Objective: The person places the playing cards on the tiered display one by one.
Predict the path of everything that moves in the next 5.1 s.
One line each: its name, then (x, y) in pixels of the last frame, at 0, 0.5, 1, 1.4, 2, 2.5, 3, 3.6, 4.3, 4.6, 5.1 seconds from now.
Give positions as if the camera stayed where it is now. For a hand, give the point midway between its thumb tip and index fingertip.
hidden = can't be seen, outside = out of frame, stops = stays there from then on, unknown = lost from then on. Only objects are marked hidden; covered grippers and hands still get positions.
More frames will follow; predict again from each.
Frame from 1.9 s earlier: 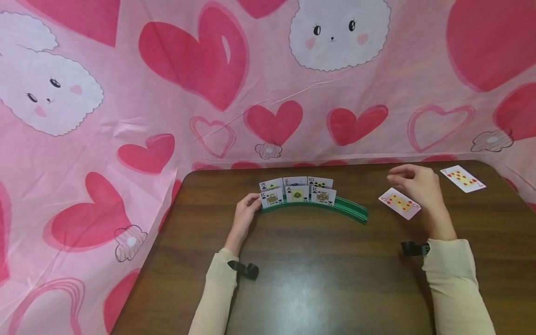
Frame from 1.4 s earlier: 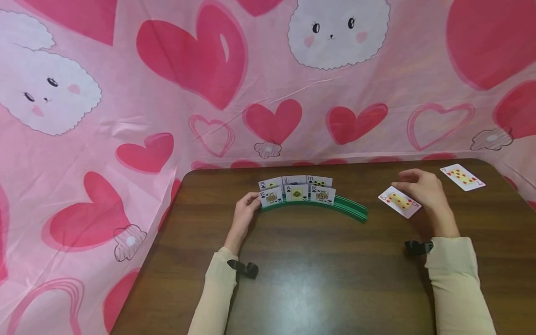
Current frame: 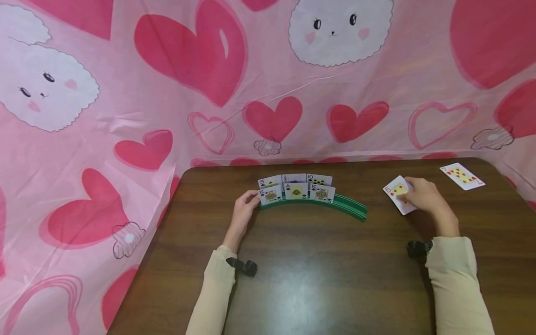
five of diamonds playing card: (401, 195) (401, 187) (405, 181) (407, 178) (407, 176) (407, 175) (410, 174) (410, 174) (399, 175) (396, 175) (389, 176)
left hand: (260, 196) (260, 196) (260, 196) (260, 197) (260, 197) (260, 197) (260, 200) (259, 203) (262, 206) stops
right hand: (407, 189) (404, 181) (408, 177) (409, 171) (410, 166) (409, 166) (411, 165) (411, 165) (400, 168) (398, 166) (391, 167)

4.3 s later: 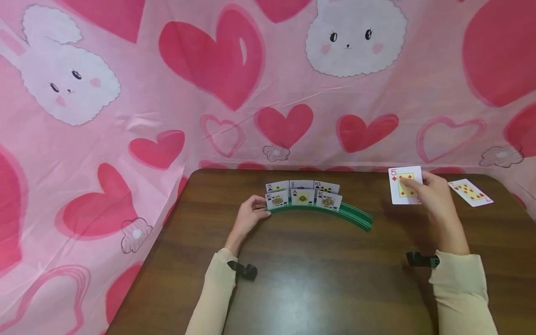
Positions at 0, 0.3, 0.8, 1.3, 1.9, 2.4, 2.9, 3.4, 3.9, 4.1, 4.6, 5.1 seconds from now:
five of diamonds playing card: (406, 185) (404, 185) (396, 186) (393, 186) (389, 187) (377, 190) (369, 194) (365, 195) (361, 197) stops
right hand: (408, 178) (405, 176) (398, 177) (393, 178) (390, 180) (379, 184) (372, 187) (368, 189) (364, 190) (363, 191) (363, 190) (359, 192)

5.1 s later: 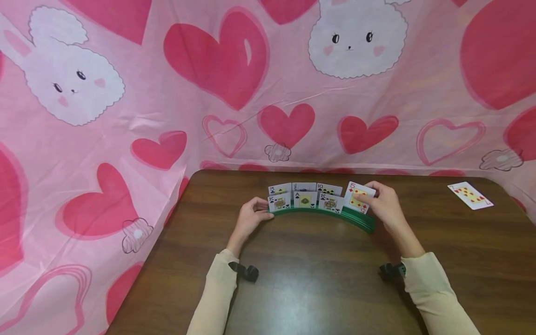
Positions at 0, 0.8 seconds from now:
right hand: (360, 194) (378, 201)

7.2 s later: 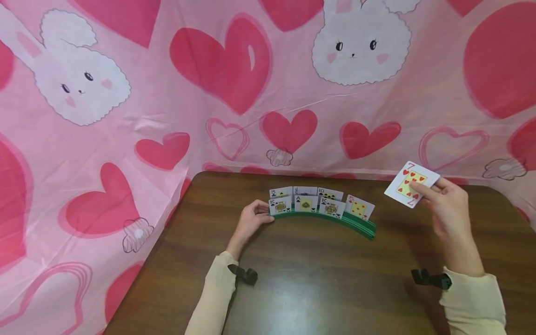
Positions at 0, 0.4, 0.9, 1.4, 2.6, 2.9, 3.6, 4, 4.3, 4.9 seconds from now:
seven of hearts playing card: (412, 184) (404, 186) (393, 189) (385, 192) (371, 202) (372, 203) (371, 217) (365, 218) (361, 217) (359, 217)
right hand: (419, 179) (413, 180) (402, 183) (390, 187) (376, 200) (377, 201) (375, 216) (369, 217) (366, 218) (365, 219)

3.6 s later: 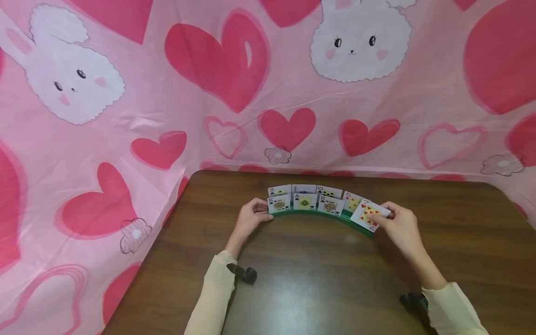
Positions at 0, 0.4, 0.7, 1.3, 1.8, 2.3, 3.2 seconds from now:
seven of hearts playing card: (370, 215) (364, 215) (361, 215) stops
right hand: (374, 214) (368, 215) (365, 215) stops

